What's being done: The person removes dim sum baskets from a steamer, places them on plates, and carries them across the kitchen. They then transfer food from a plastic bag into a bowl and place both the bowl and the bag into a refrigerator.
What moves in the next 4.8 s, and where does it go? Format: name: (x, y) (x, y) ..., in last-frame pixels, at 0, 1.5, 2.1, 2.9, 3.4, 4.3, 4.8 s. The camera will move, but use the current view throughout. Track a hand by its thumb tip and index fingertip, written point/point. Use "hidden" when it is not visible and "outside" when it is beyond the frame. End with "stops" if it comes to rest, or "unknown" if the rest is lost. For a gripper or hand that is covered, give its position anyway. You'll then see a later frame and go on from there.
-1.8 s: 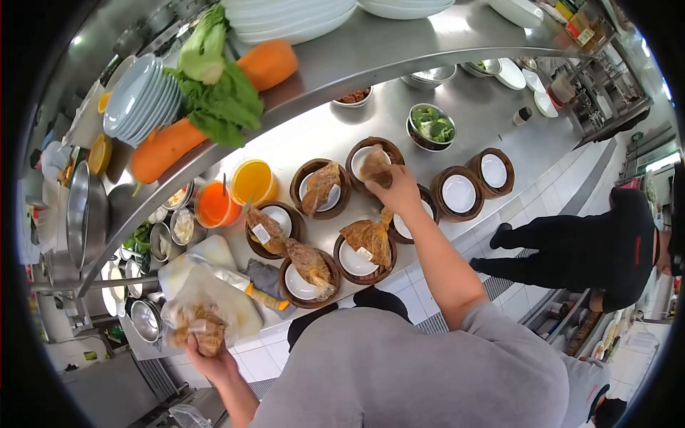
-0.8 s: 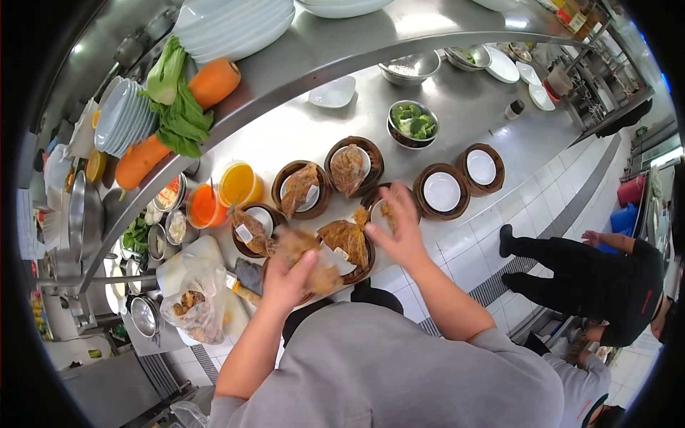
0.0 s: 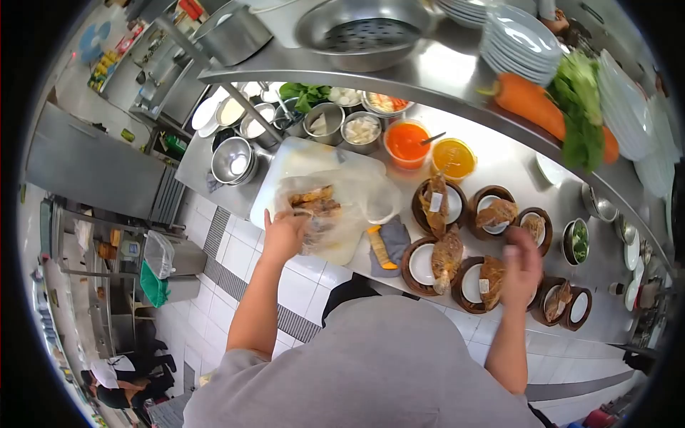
small wrapped packet of brown food: hidden (579, 326) (581, 306) stops
clear plastic bag of food packets: (324, 209) (313, 204) (330, 212) (242, 255) (211, 261) (219, 240) (179, 269)
left hand: (302, 222)/(304, 216) (275, 187)/(275, 178) (298, 207)/(299, 203) (206, 256)/(210, 259) (225, 273)/(215, 243) (202, 228)/(210, 216) (179, 299)/(165, 255)
right hand: (510, 246)/(517, 230) (595, 324)/(590, 325) (545, 253)/(553, 245) (240, 203)/(242, 202) (149, 215)/(145, 201) (152, 249)/(141, 200) (176, 279)/(171, 247)

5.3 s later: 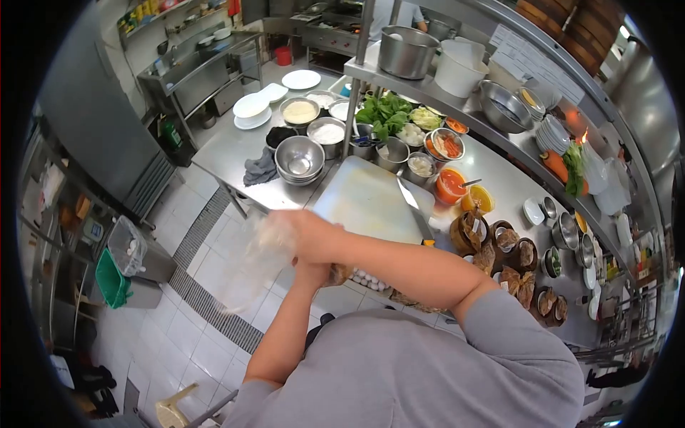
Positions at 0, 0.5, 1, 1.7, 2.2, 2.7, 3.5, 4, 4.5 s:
clear plastic bag of food packets: (310, 267) (357, 232) (390, 221) (382, 211) (385, 208) (365, 205) (175, 196) (145, 138) (161, 117)
left hand: (337, 251)/(330, 231) (351, 225)/(354, 214) (400, 199)/(395, 187) (369, 196)/(376, 200) (394, 206)/(400, 204) (362, 215)/(356, 212) (164, 194)/(158, 181) (135, 154)/(143, 150) (113, 90)/(111, 87)
right hand: (280, 252)/(269, 237) (360, 188)/(365, 198) (386, 159)/(388, 165) (392, 203)/(383, 199) (398, 210)/(401, 212) (368, 228)/(366, 220) (190, 203)/(184, 202) (152, 127)/(162, 110) (163, 113)/(167, 112)

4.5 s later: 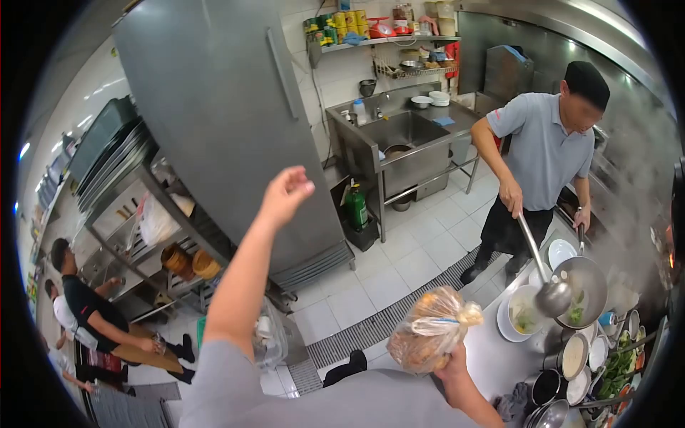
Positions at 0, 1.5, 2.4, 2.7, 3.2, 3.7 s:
clear plastic bag of food packets: (430, 331) (238, 66) hidden hidden hidden hidden
stainless steel refrigerator door: (225, 128) (118, 189) hidden hidden hidden hidden
left hand: (310, 183)/(302, 166) (143, 291)/(141, 271) unknown
right hand: (443, 338)/(440, 316) (239, 70)/(264, 46) (231, 35)/(227, 21) (227, 32)/(228, 15) (231, 150)/(232, 136) (345, 277)/(346, 266)

